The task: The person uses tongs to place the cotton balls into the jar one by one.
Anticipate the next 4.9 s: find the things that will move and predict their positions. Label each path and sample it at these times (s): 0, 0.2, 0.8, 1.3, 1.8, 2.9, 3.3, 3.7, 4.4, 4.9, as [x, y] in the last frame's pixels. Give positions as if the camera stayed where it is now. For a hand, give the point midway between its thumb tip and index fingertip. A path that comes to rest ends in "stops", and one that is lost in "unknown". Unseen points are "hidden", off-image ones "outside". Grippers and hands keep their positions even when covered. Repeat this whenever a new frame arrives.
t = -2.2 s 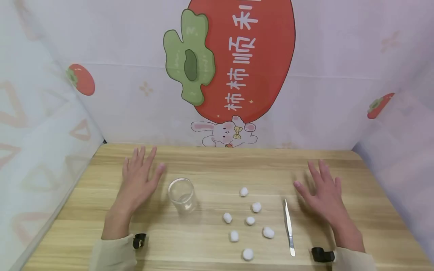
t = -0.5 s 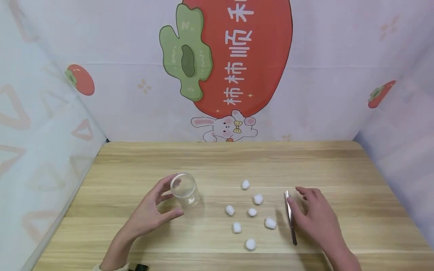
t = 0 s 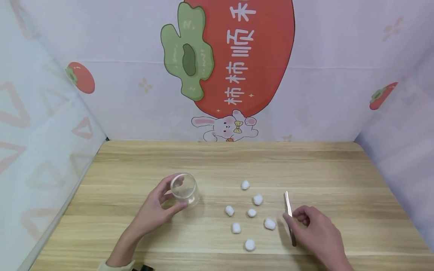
metal tweezers: [290, 217] [288, 215] [293, 212] [293, 211] [294, 210] [291, 212] [286, 213] [281, 211] [278, 209] [278, 209]
right hand: [289, 218] [285, 219] [292, 216] [291, 213] [291, 211] [290, 213] [284, 215] [279, 214] [276, 212] [276, 211]

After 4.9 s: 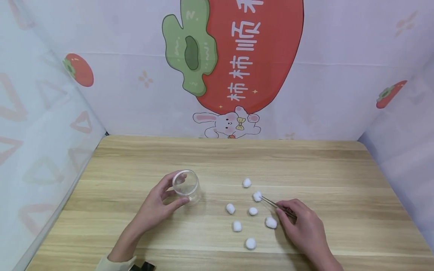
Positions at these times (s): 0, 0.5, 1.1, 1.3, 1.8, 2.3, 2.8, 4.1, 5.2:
metal tweezers: [279, 208] [280, 207] [279, 205] [281, 205] [279, 207] [279, 206] [279, 204] [257, 187] [230, 181]
white cotton ball: [257, 196] [257, 196] [257, 196] [257, 196] [257, 196] [258, 198] [257, 195] [234, 178] [206, 175]
right hand: [278, 210] [278, 209] [278, 207] [279, 208] [279, 209] [277, 210] [277, 208] [255, 189] [229, 184]

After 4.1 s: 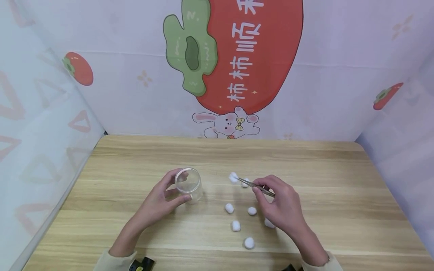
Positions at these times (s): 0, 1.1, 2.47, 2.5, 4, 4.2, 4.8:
metal tweezers: [256, 187] [230, 181] [215, 182] [215, 182] [215, 184] [215, 185] [219, 185]
white cotton ball: [233, 178] [206, 174] [192, 177] [192, 177] [193, 180] [195, 185] [195, 185]
right hand: [254, 189] [228, 184] [213, 185] [213, 185] [213, 187] [213, 188] [216, 188]

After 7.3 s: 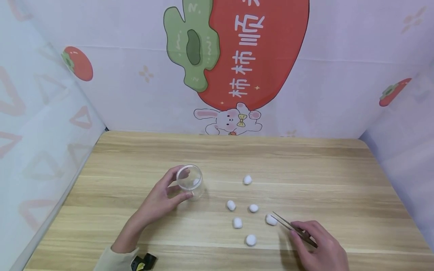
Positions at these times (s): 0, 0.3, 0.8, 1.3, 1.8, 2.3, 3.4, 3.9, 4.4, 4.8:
metal tweezers: [294, 230] [295, 232] [295, 232] [293, 231] [292, 230] [293, 230] [291, 225] [287, 220] [282, 214] [277, 210]
white cotton ball: [271, 219] [271, 219] [271, 219] [271, 219] [271, 219] [272, 218] [269, 213] [266, 208] [260, 203] [255, 199]
right hand: [292, 231] [293, 234] [292, 234] [289, 234] [289, 233] [292, 233] [289, 228] [286, 223] [281, 217] [276, 213]

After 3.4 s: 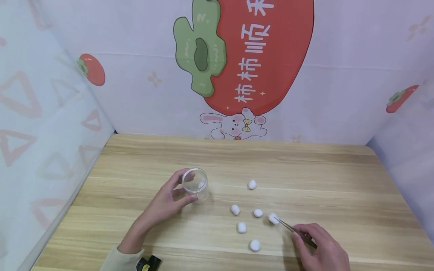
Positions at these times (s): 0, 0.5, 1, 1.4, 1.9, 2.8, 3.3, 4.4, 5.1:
metal tweezers: [296, 231] [292, 226] [287, 219] [282, 215] [275, 206] [276, 187] [261, 185] [241, 182] [233, 184]
white cotton ball: [274, 218] [270, 214] [265, 207] [260, 204] [253, 195] [253, 176] [238, 175] [218, 176] [210, 178]
right hand: [294, 234] [291, 229] [286, 223] [281, 219] [274, 210] [275, 189] [260, 187] [240, 186] [231, 188]

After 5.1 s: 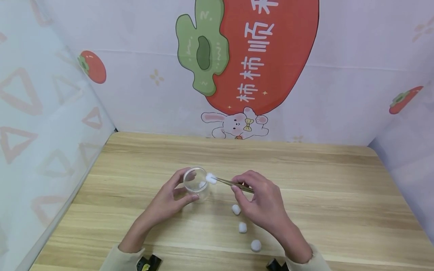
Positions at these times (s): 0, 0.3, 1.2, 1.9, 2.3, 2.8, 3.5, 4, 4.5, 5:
metal tweezers: [234, 184] [227, 182] [224, 183] [223, 183] [224, 182] [223, 184] [221, 182] [231, 191] [255, 213] [277, 243]
white cotton ball: [211, 178] [205, 177] [202, 178] [202, 181] [201, 180] [201, 181] hidden hidden hidden hidden
right hand: [233, 188] [226, 186] [223, 186] [223, 187] [223, 186] [222, 186] [218, 186] [232, 194] [254, 216] [274, 246]

